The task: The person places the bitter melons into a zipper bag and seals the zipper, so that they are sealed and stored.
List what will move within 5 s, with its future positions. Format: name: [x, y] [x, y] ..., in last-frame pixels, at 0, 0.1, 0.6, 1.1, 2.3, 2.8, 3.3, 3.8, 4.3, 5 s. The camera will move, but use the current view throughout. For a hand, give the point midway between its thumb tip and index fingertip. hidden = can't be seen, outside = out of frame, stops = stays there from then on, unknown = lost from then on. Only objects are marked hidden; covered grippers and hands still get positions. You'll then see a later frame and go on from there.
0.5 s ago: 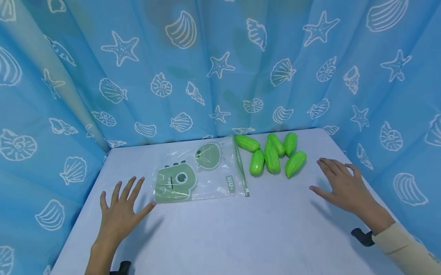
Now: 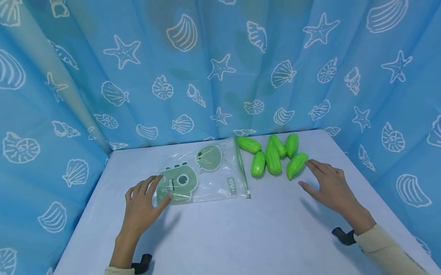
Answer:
green bitter melon: [258, 164] [258, 164] [258, 164] [258, 164] [258, 164] [259, 157] stops
left hand: [173, 184] [177, 183] [197, 177] [209, 175] [226, 170] [227, 172] [230, 173] [231, 174] [240, 174] [238, 177]
right hand: [304, 172] [301, 171] [286, 171] [275, 169] [251, 176] [249, 173] [246, 175] [243, 178] stops

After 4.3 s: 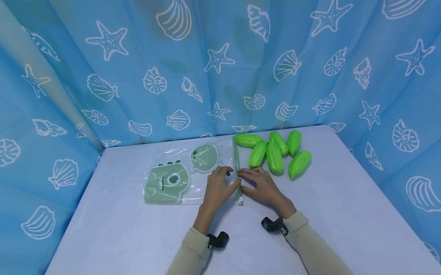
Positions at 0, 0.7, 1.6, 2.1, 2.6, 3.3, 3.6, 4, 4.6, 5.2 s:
clear zipper bag with green dinosaur print: [192, 172] [194, 171] [194, 172] [192, 172] [191, 173] [179, 171] [177, 173] stops
left hand: [239, 174] [237, 177] [230, 174] [228, 172] [224, 169] [212, 165] [213, 165] stops
right hand: [242, 178] [241, 178] [240, 179] [241, 179] [240, 181] [241, 177] [240, 178] [241, 176] [274, 155] [279, 161]

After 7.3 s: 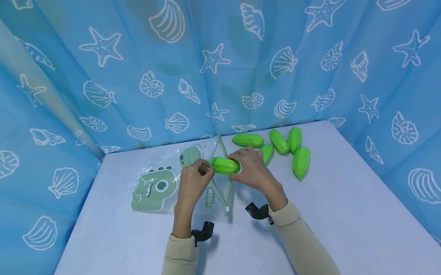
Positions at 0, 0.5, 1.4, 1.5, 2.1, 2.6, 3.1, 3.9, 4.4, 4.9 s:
green bitter melon: [224, 166] [218, 166] [218, 184] stops
green bitter melon: [301, 163] [301, 163] [301, 163] [301, 163] [301, 163] [299, 163] [303, 163] [303, 158] [299, 157] [292, 159]
right hand: [232, 165] [223, 165] [247, 151] [252, 149] [294, 146] [302, 158] [306, 164] [312, 162] [310, 160] [303, 159]

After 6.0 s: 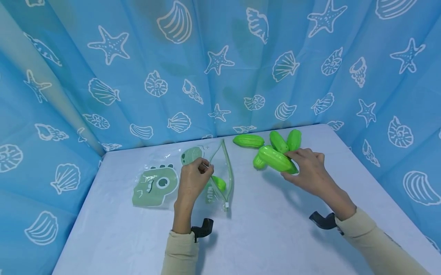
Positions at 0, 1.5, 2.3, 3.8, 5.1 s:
green bitter melon: [277, 160] [254, 162] [245, 166] [227, 166] [220, 171]
right hand: [285, 164] [263, 165] [252, 167] [234, 165] [233, 160]

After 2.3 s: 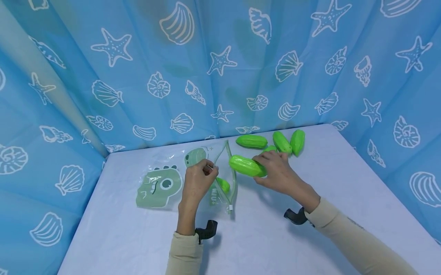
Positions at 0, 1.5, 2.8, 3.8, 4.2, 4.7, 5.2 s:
green bitter melon: [248, 167] [230, 167] [223, 172] stops
right hand: [255, 167] [237, 166] [236, 161] [272, 156] [270, 162] stops

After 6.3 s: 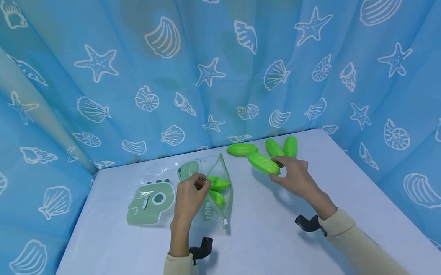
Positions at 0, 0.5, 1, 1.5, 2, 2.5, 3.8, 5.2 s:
green bitter melon: [264, 163] [250, 171] [240, 173] [229, 171] [226, 172] [222, 172] [218, 171] [218, 171]
right hand: [273, 166] [261, 171] [251, 172] [240, 171] [234, 171] [228, 170] [238, 166] [294, 148]

